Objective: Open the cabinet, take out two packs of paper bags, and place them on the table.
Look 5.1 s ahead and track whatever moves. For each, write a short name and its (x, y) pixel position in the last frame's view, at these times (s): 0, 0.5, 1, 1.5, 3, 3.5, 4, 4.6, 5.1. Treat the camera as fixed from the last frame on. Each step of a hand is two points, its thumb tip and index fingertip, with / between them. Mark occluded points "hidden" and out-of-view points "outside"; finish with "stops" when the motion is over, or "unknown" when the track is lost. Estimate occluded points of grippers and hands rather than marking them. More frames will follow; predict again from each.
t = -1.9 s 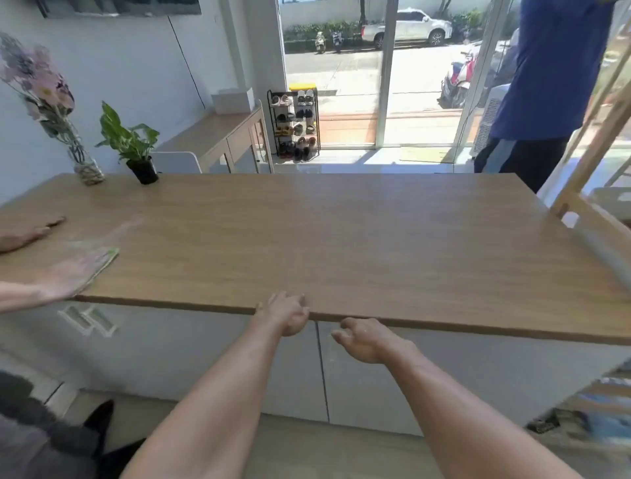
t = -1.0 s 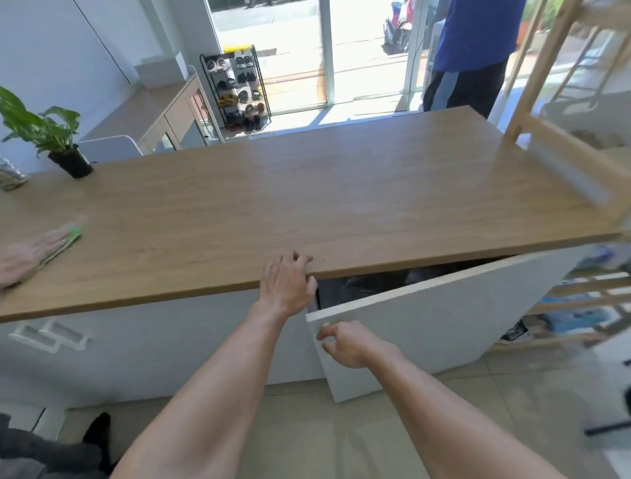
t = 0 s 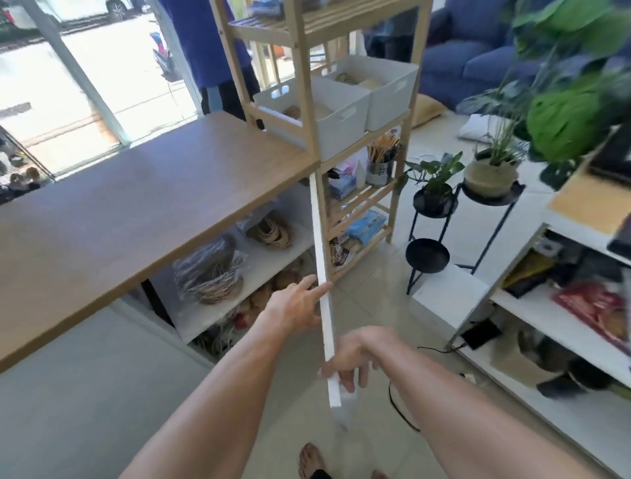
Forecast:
white cabinet door: (325, 296) (376, 307) (361, 262) (370, 267) (367, 236) stops
thick plastic pack of small paper bags: (266, 227) (266, 227) (266, 227) (266, 227) (266, 227) (274, 232) (281, 236) (295, 242) (305, 228)
left hand: (324, 318)/(329, 280) (394, 276)/(396, 246) (407, 265)/(432, 236) (420, 245)/(437, 222) (247, 235)/(249, 243) unknown
right hand: (320, 374)/(343, 391) (438, 335)/(451, 331) (467, 302)/(489, 267) (501, 258)/(501, 246) (285, 217)/(297, 215) unknown

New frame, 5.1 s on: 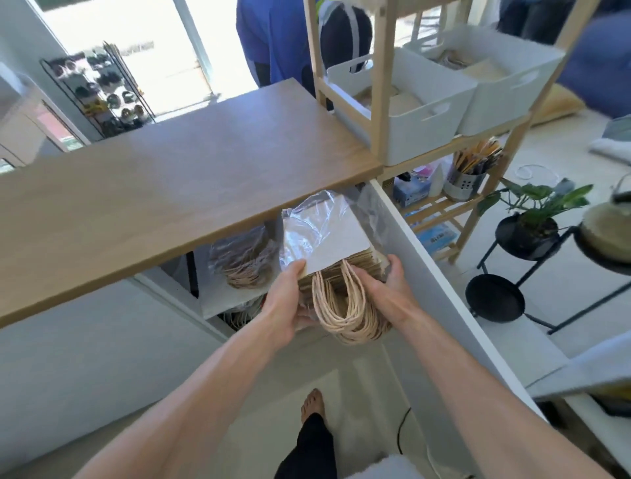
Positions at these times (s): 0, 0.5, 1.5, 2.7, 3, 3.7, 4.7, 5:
thick plastic pack of small paper bags: (333, 259) (283, 161) (229, 142) (239, 145) stops
flat plastic pack of large paper bags: (244, 257) (244, 257) (244, 257) (244, 257) (244, 257) (249, 275) (244, 298) (228, 322)
left hand: (305, 263)/(323, 281) (254, 163)/(270, 182) (192, 125)/(212, 148) (213, 263)/(214, 268) (213, 264)/(204, 278) (235, 274)/(223, 273) (237, 326)/(224, 313) (218, 359)/(207, 348)
right hand: (344, 265)/(379, 250) (294, 153)/(338, 151) (240, 131)/(275, 130) (268, 240)/(287, 237) (257, 244)/(278, 240) (252, 255)/(277, 248) (256, 300)/(285, 282) (239, 319)/(277, 302)

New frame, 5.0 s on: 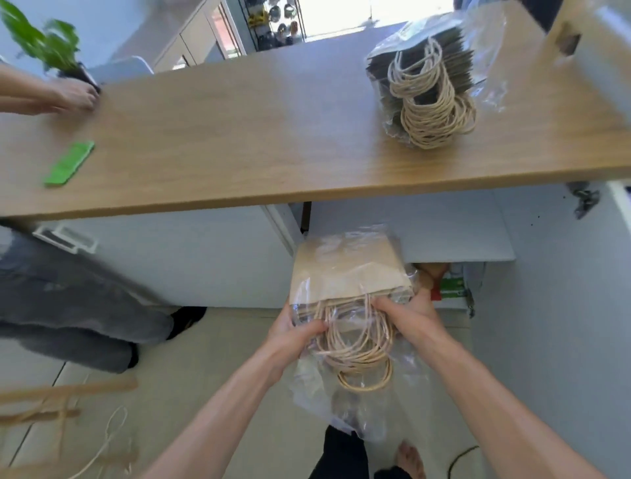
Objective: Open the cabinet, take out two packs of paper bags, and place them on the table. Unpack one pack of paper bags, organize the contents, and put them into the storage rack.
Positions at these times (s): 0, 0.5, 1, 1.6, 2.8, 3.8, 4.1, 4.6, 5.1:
thick plastic pack of small paper bags: (426, 77) (426, 77) (426, 77) (426, 77) (413, 61) (409, 45) (403, 15) outside (405, 2)
flat plastic pack of large paper bags: (350, 296) (255, 323) (254, 169) (289, 120) (280, 124) stops
stack of brown paper bags: hidden hidden hidden hidden hidden (406, 83) (406, 79) (413, 69) (443, 71)
left hand: (327, 329)/(318, 309) (224, 376)/(215, 332) (228, 211)/(222, 193) (267, 142)/(260, 137) (362, 27)/(351, 26) (390, 53)/(386, 72) (390, 53)/(385, 49) (369, 49)/(385, 40) (398, 64)/(397, 52)
right hand: (365, 299)/(404, 292) (290, 306)/(342, 281) (285, 157)/(338, 152) (299, 108)/(352, 115) outside (410, 39)/(411, 70) (405, 39)/(409, 50) (421, 44)/(428, 31) (461, 49)/(469, 40)

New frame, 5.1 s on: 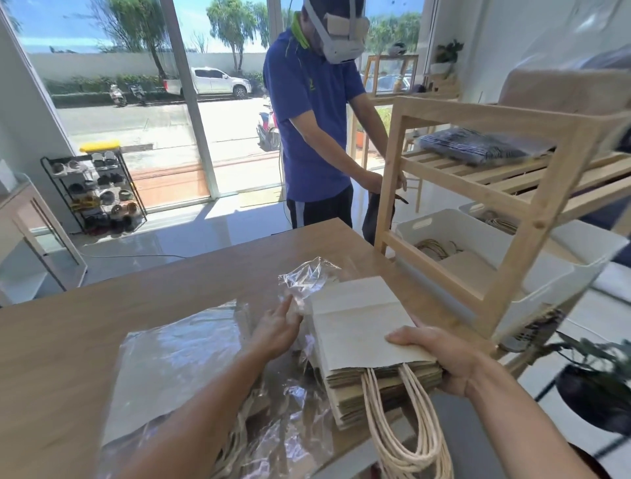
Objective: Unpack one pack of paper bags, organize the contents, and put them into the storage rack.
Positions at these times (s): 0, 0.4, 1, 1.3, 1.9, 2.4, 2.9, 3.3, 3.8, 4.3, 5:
thick plastic pack of small paper bags: (308, 286) (306, 292) (309, 307) (310, 315) stops
stack of brown paper bags: (370, 351) (383, 359) (332, 336) (270, 328) (227, 336) (186, 350) (168, 360) (179, 354) (171, 364) (182, 360) (185, 354)
left hand: (299, 309)/(289, 291) (303, 321)/(304, 298) (254, 308)/(266, 298) (188, 313)/(202, 312) (176, 342)/(176, 309) (169, 348)/(167, 329) (179, 319)/(169, 271) (190, 323)/(183, 284) (176, 335)/(170, 294) (195, 327)/(184, 286) (200, 325)/(187, 283)
right hand: (386, 344)/(371, 313) (410, 367)/(382, 335) (361, 343)/(337, 325) (279, 322)/(276, 304) (208, 314)/(239, 275) (161, 324)/(178, 325) (185, 303)/(178, 318) (204, 299)/(184, 287) (208, 291)/(202, 294) (184, 299)/(198, 308) (204, 295)/(192, 302)

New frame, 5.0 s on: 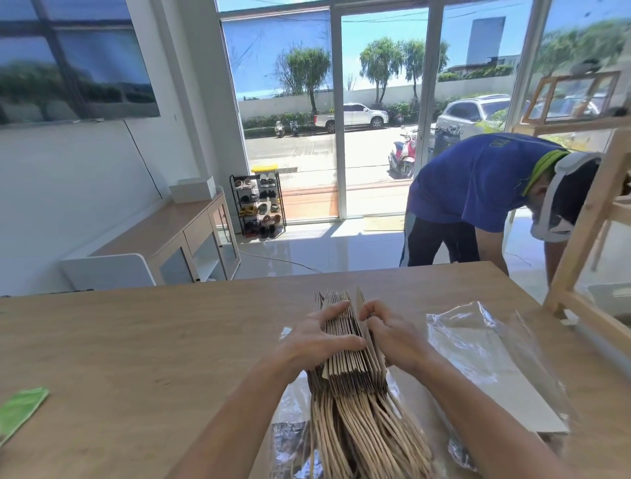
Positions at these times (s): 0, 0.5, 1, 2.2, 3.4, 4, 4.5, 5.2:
stack of brown paper bags: (347, 365) (348, 364) (349, 361) (356, 366) (361, 366) stops
left hand: (367, 345)/(354, 300) (362, 342)/(351, 299) (357, 339)/(359, 299) (370, 343)/(362, 298) (383, 349)/(366, 299) (388, 352)/(367, 298) (388, 356)/(365, 297) (355, 349)/(365, 296)
right hand: (368, 316)/(358, 320) (367, 315)/(353, 311) (358, 318)/(365, 318) (371, 319)/(367, 315) (365, 317)/(371, 321) (376, 320)/(361, 302) (361, 322)/(375, 322) (364, 315)/(371, 323)

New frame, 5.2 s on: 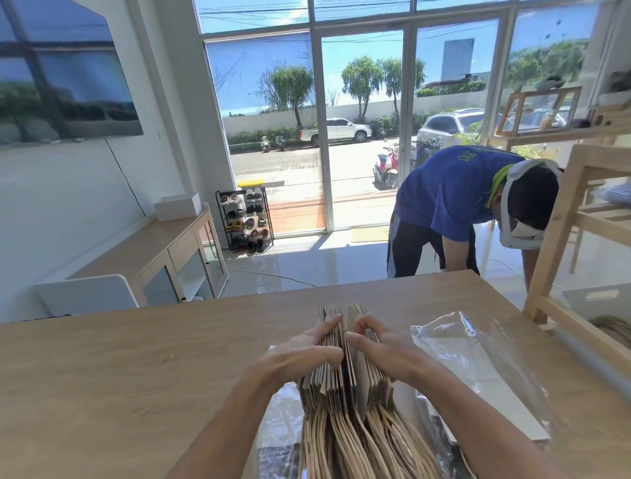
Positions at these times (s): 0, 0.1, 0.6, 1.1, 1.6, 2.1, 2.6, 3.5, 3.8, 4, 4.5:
left hand: (338, 367)/(347, 311) (339, 368)/(346, 312) (346, 370)/(349, 312) (353, 375)/(349, 312) (369, 386)/(347, 315) (368, 383)/(343, 315) (368, 385)/(344, 314) (364, 384)/(340, 314) (363, 385)/(336, 313) stops
right hand: (346, 331)/(353, 339) (343, 336)/(353, 339) (342, 333)/(346, 343) (354, 340)/(344, 327) (334, 344)/(349, 341) (351, 341)/(340, 325) (335, 347)/(349, 342) (338, 346)/(341, 340) (342, 345)/(331, 340) (332, 343)/(337, 345) (339, 347)/(330, 337)

